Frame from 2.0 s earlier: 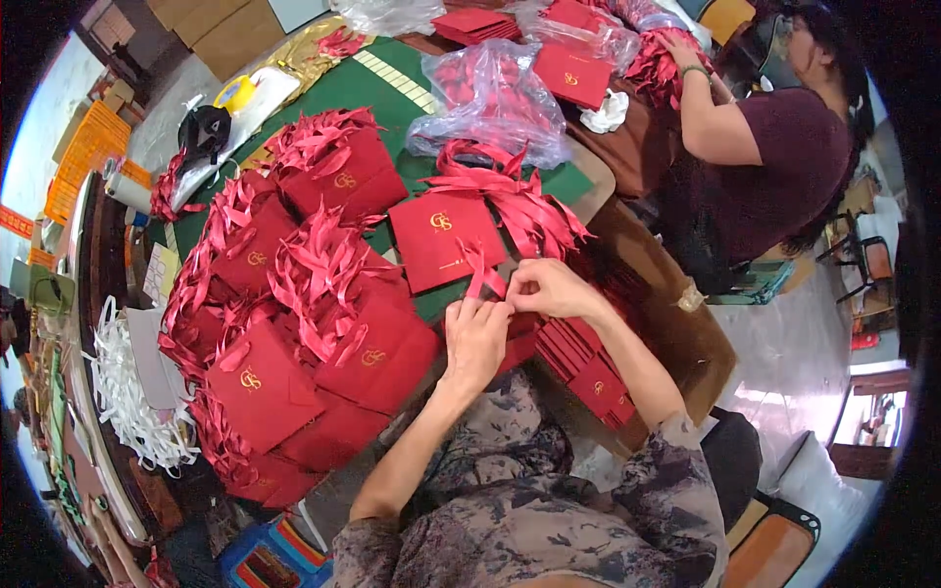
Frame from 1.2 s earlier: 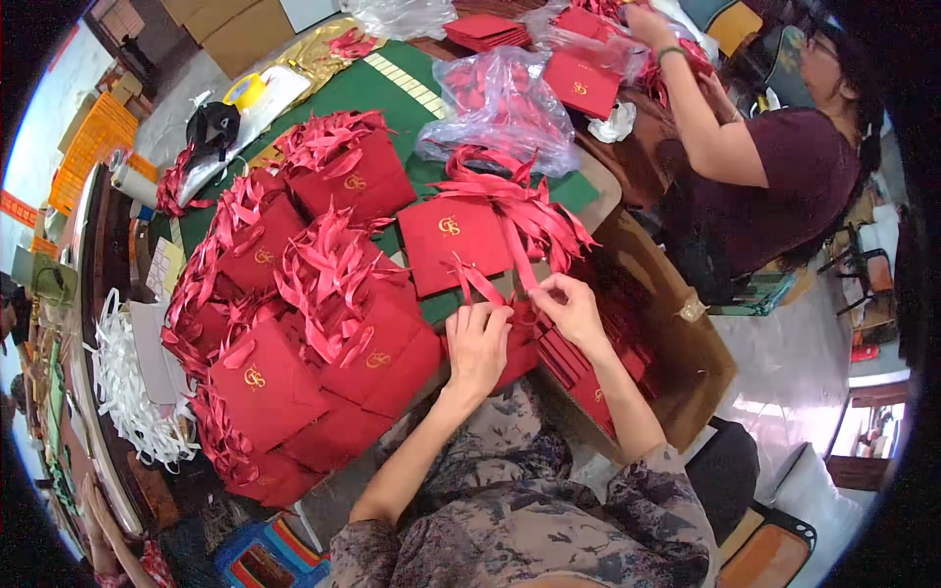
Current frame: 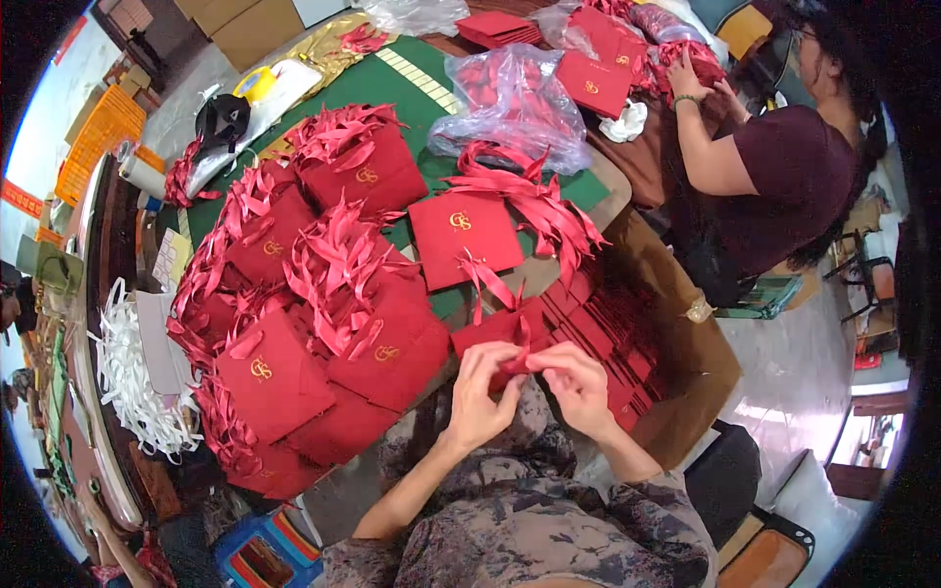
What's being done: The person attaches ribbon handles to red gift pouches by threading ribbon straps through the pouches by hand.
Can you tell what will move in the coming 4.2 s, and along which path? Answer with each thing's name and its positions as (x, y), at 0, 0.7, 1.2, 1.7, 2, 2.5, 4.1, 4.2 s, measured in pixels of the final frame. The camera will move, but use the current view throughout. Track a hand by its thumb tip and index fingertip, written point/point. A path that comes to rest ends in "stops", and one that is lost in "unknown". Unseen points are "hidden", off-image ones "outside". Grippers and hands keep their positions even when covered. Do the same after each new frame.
red gift pouch with gold logo: (500, 338) (501, 341) (507, 340) (504, 341) (503, 342) (508, 337) (525, 360) (525, 360)
red satin ribbon: (487, 281) (489, 282) (493, 284) (488, 288) (485, 288) (482, 288) (506, 296) (506, 296)
red satin ribbon: (519, 357) (522, 336) (525, 326) (493, 349) (492, 353) (499, 349) (540, 372) (540, 372)
left hand: (521, 375)/(514, 357) (486, 382)/(480, 373) (470, 350)/(472, 331) (470, 344)/(473, 337) (473, 343)/(475, 338) (477, 344)/(478, 338) (502, 335)/(494, 332) (501, 335)/(493, 331)
right hand: (549, 368)/(533, 356) (499, 389)/(499, 374) (496, 352)/(501, 342) (488, 352)/(495, 347) (489, 352)/(498, 348) (490, 349)/(499, 344) (531, 301)/(526, 299) (533, 302)/(530, 299)

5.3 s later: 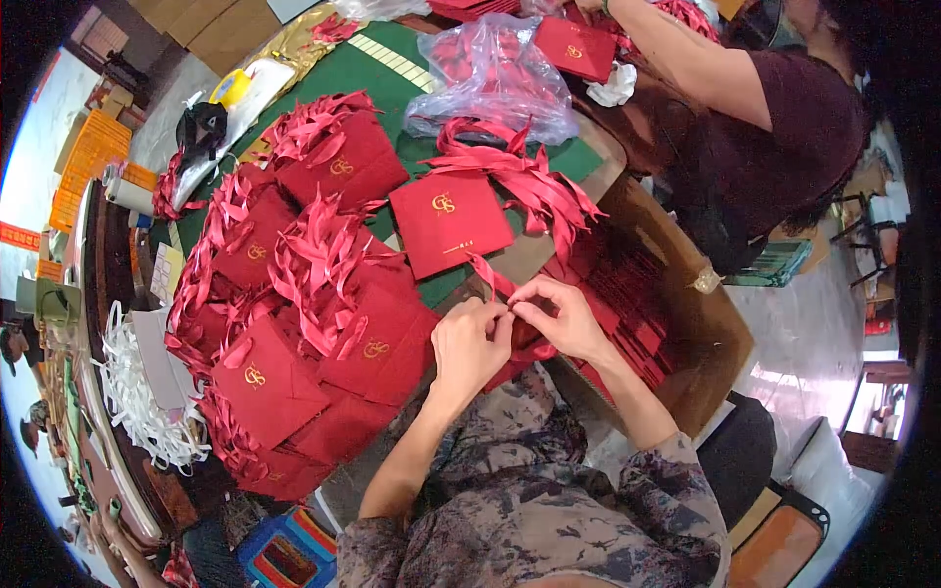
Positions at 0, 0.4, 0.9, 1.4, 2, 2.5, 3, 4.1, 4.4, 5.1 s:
red gift pouch with gold logo: (518, 345) (521, 319) (535, 354) (501, 371) (425, 358) (354, 287) (328, 300) stops
red gift pouch with gold logo: (450, 222) (450, 222) (450, 222) (450, 222) (450, 222) (450, 222) (450, 222) (511, 296) (517, 313) (517, 341)
red satin ribbon: (491, 276) (549, 273) (539, 280) (485, 288) (372, 311) (318, 250) (291, 269) stops
red satin ribbon: (535, 353) (542, 311) (547, 324) (520, 276) (438, 279) hidden hidden hidden hidden hidden
left hand: (507, 315)/(503, 311) (518, 338)/(491, 287) (526, 368)/(498, 323) (504, 389)/(469, 342) (443, 376)/(402, 343) (446, 394)/(410, 380) (436, 382)/(418, 356) (496, 295)/(476, 255) (502, 301)/(487, 267) (508, 342)/(507, 328)
right hand: (518, 308)/(515, 301) (561, 272)/(559, 274) (549, 236)/(544, 237) (501, 217)/(497, 222) (488, 281)/(475, 254) (403, 225)/(393, 211) (370, 243)/(368, 223) (542, 338)/(534, 315) (553, 327)/(554, 310) (559, 216)/(561, 210)

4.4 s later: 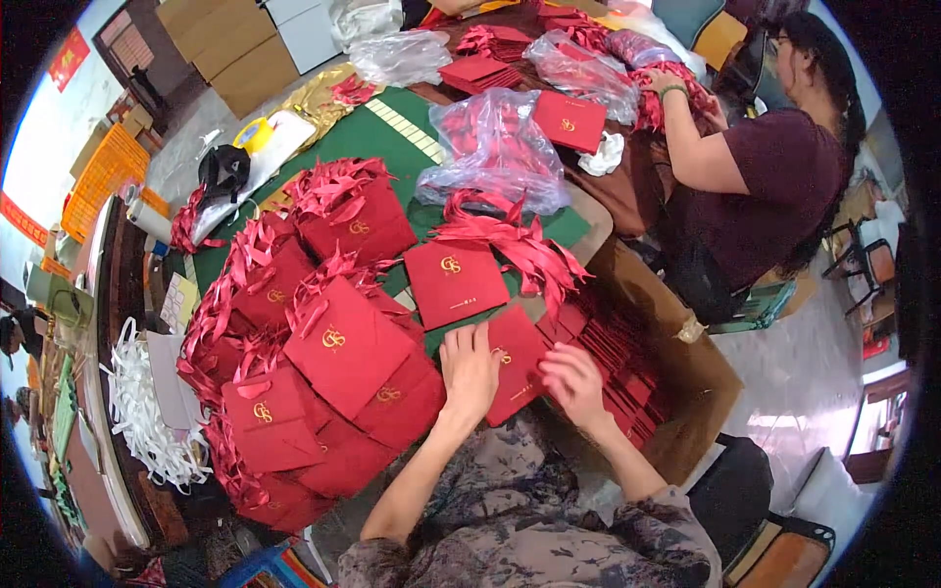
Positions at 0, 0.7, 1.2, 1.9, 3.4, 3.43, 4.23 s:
red gift pouch with gold logo: (510, 365) (512, 386) (489, 421) (457, 456) (464, 451) (465, 451) (492, 442)
red satin ribbon: hidden (548, 261) (533, 293) (488, 346) (499, 346) stops
left hand: (497, 355)/(484, 323) (502, 390)/(500, 377) (473, 425)/(469, 419) (437, 430)/(437, 415) (458, 428)/(456, 415) (459, 429)/(457, 415) (489, 438)/(486, 430)
right hand: (543, 378)/(544, 362) (549, 278)/(551, 272) (553, 281)/(555, 279) (474, 416)/(467, 410) (478, 421)/(478, 418) (478, 421)/(478, 418) (499, 421)/(495, 414)

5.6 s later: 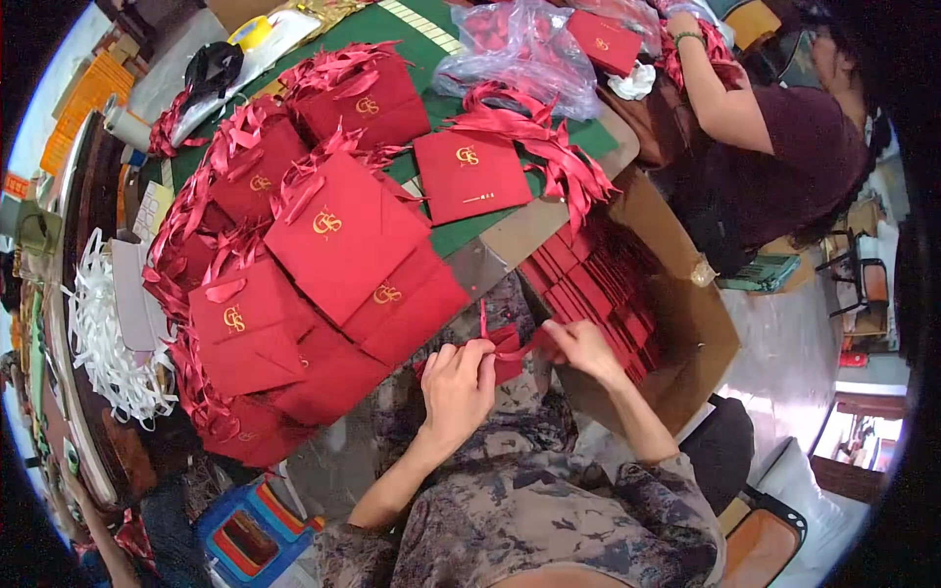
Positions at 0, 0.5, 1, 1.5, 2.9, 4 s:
red gift pouch with gold logo: (497, 357) (502, 369) (512, 385) (506, 384) (515, 385) (515, 348)
red satin ribbon: (518, 350) (535, 343) (508, 341) (502, 348) (544, 340) (545, 332)
left hand: (489, 358)/(487, 351) (492, 358)/(486, 350) (500, 358)/(491, 342) (481, 376)/(478, 361) (482, 366)/(486, 363) (486, 380)/(488, 366)
right hand: (544, 325)/(547, 344) (623, 276)/(613, 272) (531, 348)/(528, 336) (515, 354)/(520, 346) (509, 389)/(517, 387) (503, 374)/(513, 363)

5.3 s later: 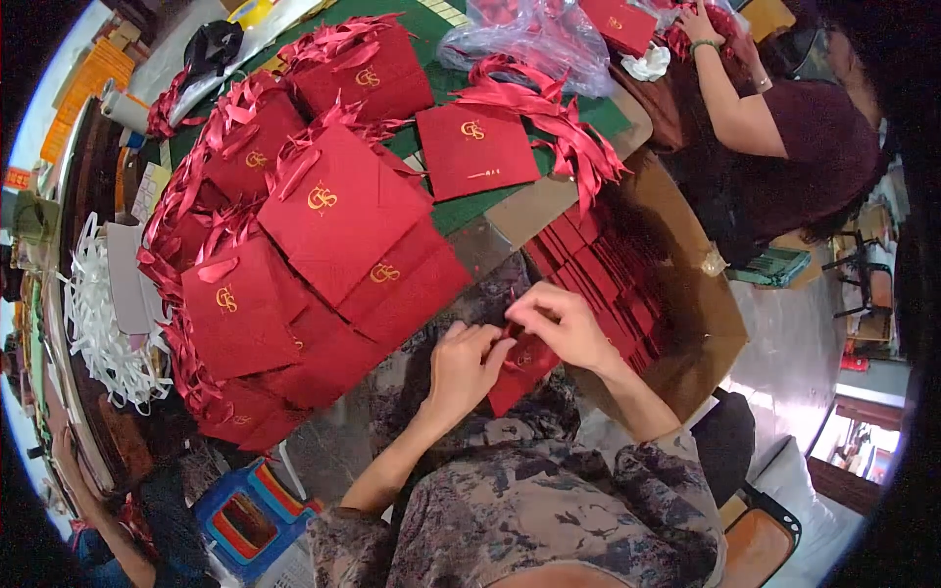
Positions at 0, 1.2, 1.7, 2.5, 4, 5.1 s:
red gift pouch with gold logo: (522, 367) (517, 362) (521, 359) (535, 377) (342, 214) (342, 214)
red gift pouch with gold logo: (476, 148) (476, 148) (476, 148) (476, 148) (535, 396) (511, 368)
red satin ribbon: (516, 326) (524, 367) (523, 371) (557, 288) (296, 173) (296, 173)
left hand: (508, 342)/(498, 339) (499, 325)/(498, 324) (503, 327)/(500, 323) (521, 380)/(500, 326) (521, 375)/(506, 353) (493, 354)/(487, 341)
right hand: (519, 312)/(517, 310) (515, 319)/(513, 310) (516, 321)/(512, 314) (557, 251)/(557, 252) (529, 353)/(526, 349) (558, 238)/(558, 220)

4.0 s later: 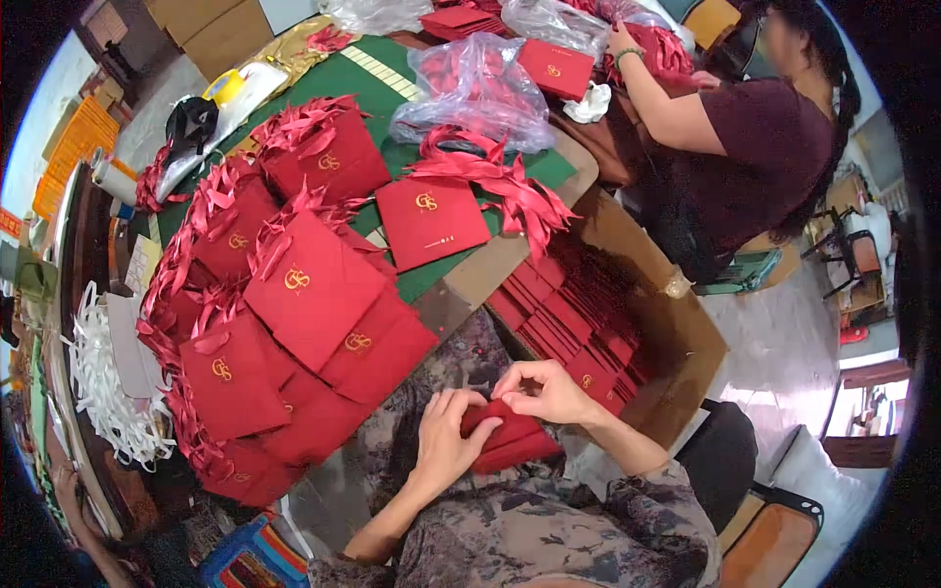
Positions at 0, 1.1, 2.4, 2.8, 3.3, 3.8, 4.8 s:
red gift pouch with gold logo: (507, 438) (487, 415) (480, 394) (478, 396) (486, 405) (494, 411) (481, 409)
red satin ribbon: hidden (514, 248) (513, 281) (514, 281) (518, 290) (482, 388) (556, 352)
left hand: (497, 420)/(480, 402) (471, 404)/(465, 393) (468, 393)/(467, 378) (471, 397)/(471, 386) (482, 410)/(488, 401) (493, 411)/(488, 407) (470, 381)/(461, 377)
right hand: (501, 400)/(498, 396) (514, 291)/(511, 276) (490, 386)/(495, 380) (485, 393)/(492, 378) (490, 391)/(497, 386) (485, 374)/(487, 373) (602, 328)/(611, 320)

